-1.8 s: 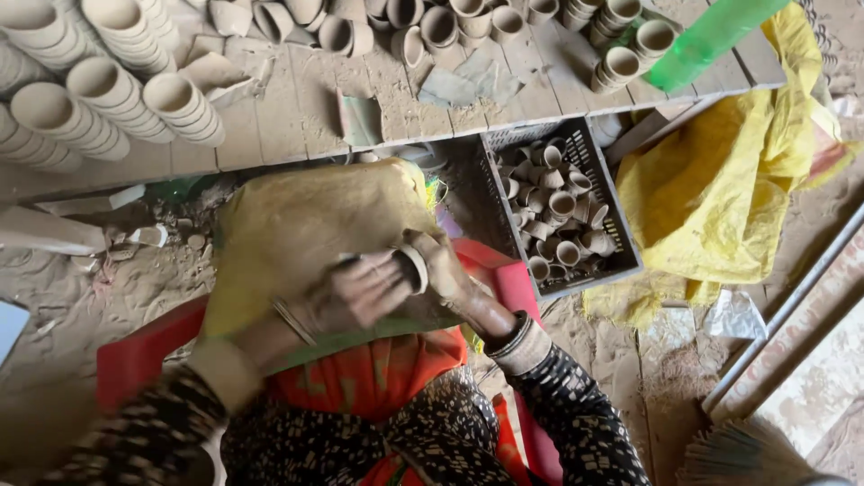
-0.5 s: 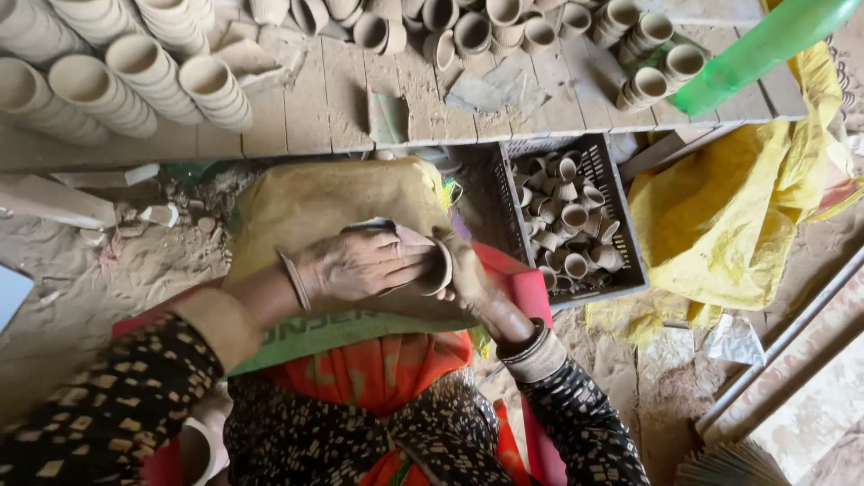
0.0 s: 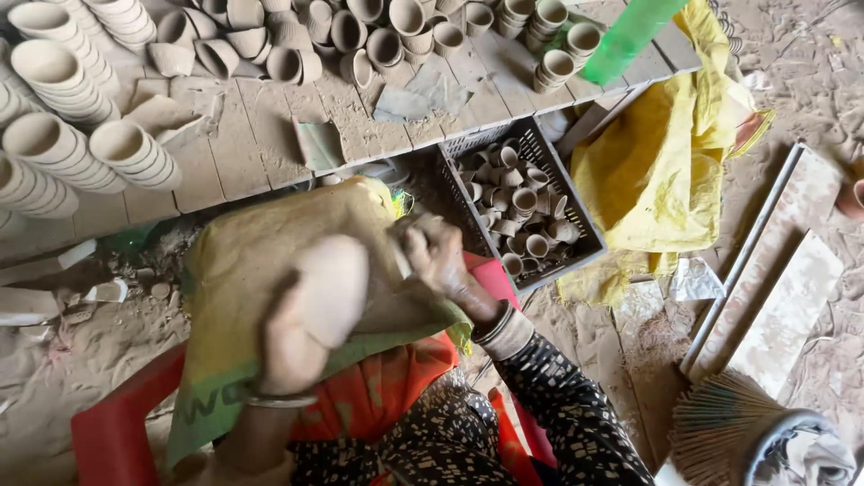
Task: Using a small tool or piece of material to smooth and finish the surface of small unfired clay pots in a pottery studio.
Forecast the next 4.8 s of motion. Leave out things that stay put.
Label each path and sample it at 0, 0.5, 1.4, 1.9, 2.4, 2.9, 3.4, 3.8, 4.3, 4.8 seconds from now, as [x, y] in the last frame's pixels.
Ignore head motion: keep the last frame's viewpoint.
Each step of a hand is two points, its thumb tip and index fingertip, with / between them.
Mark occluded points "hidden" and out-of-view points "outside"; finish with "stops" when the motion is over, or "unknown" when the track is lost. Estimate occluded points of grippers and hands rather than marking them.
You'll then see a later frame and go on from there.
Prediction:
small unfired clay cup: [410, 257] [429, 209] [429, 242] [428, 240] [423, 246] [418, 235] [418, 249] [418, 247] [412, 259] [362, 262]
piece of sandpaper: [332, 288] [267, 278] [304, 285] [326, 288] [395, 270] [408, 259] [326, 241] [381, 253] [380, 248] [344, 265]
left hand: [294, 281]/[313, 252] [260, 279]/[264, 240] [282, 283]/[295, 256] [314, 289]/[325, 256] [436, 302]/[432, 270] [453, 295]/[451, 254] [341, 248]/[332, 207] [423, 282]/[411, 237] [400, 258]/[389, 219] [313, 261]/[339, 220]
right hand: [410, 229]/[401, 225] [394, 253]/[401, 239] [438, 205]/[398, 229] [432, 207]/[395, 231] [441, 215]/[418, 226] [420, 237]/[429, 216] [427, 218]/[397, 235] [425, 230]/[414, 222] [406, 253]/[401, 238] [358, 297]/[357, 239]

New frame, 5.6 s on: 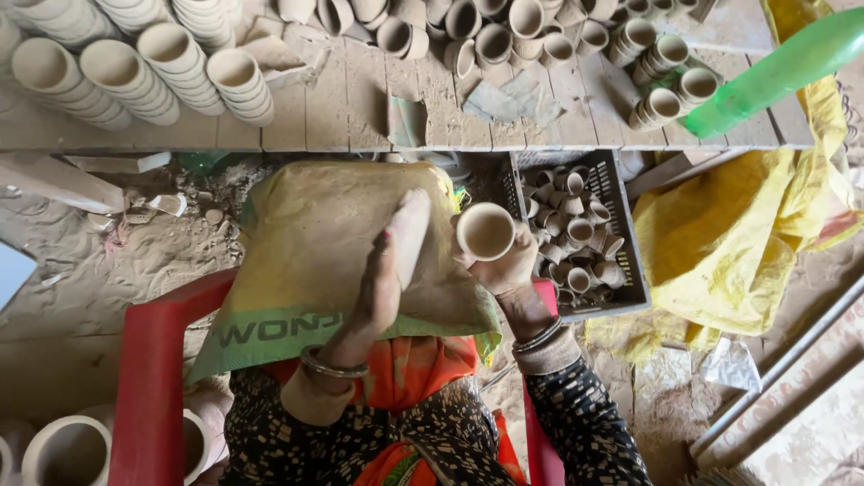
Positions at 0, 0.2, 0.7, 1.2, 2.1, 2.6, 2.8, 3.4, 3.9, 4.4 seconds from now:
small unfired clay cup: [485, 231] [468, 230] [482, 240] [496, 240] [471, 251] [461, 253] [458, 262] [452, 266] [466, 257] [461, 253]
piece of sandpaper: [409, 236] [429, 241] [415, 223] [421, 233] [461, 267] [443, 287] [440, 274] [409, 249] [452, 267] [447, 272]
left hand: [385, 228]/[411, 191] [418, 239]/[438, 204] [411, 246]/[421, 201] [428, 268]/[438, 226] [466, 292]/[473, 276] [452, 279]/[467, 271] [464, 294]/[475, 268] [436, 277]/[448, 262] [459, 288]/[467, 269] [458, 276]/[466, 267]
right hand: [509, 207]/[467, 213] [500, 213]/[463, 207] [502, 219]/[466, 214] [521, 210]/[469, 202] [501, 236]/[466, 227] [473, 235]/[454, 226] [472, 239]/[452, 242] [459, 240]/[445, 239] [488, 236]/[466, 229] [462, 235]/[454, 230]

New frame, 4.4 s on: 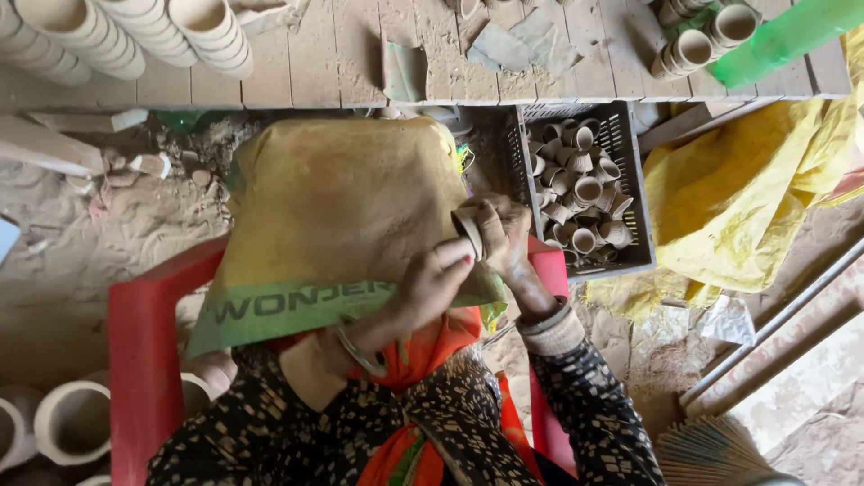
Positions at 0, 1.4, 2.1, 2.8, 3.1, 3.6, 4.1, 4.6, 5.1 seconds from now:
small unfired clay cup: [470, 231] [482, 222] [476, 230] [472, 214] [482, 200] [486, 226] [474, 229] [469, 218] [471, 233]
piece of sandpaper: [455, 252] [459, 237] [449, 247] [453, 231] [468, 214] [463, 233] [444, 232] [440, 224] [449, 266]
left hand: [467, 258]/[475, 247] [485, 269]/[493, 256] [478, 268]/[484, 248] [474, 227]/[467, 204] [486, 220]/[489, 212] [475, 239]/[477, 223] [475, 263]/[470, 233] [465, 242]/[470, 236] [488, 277]/[477, 249]
right hand: [471, 212]/[463, 206] [497, 211]/[474, 203] [487, 202]/[466, 202] [476, 204]/[469, 190] [503, 196]/[482, 183] [494, 211]/[483, 197] [480, 217]/[468, 213] [493, 192]/[465, 208] [487, 201]/[457, 214]

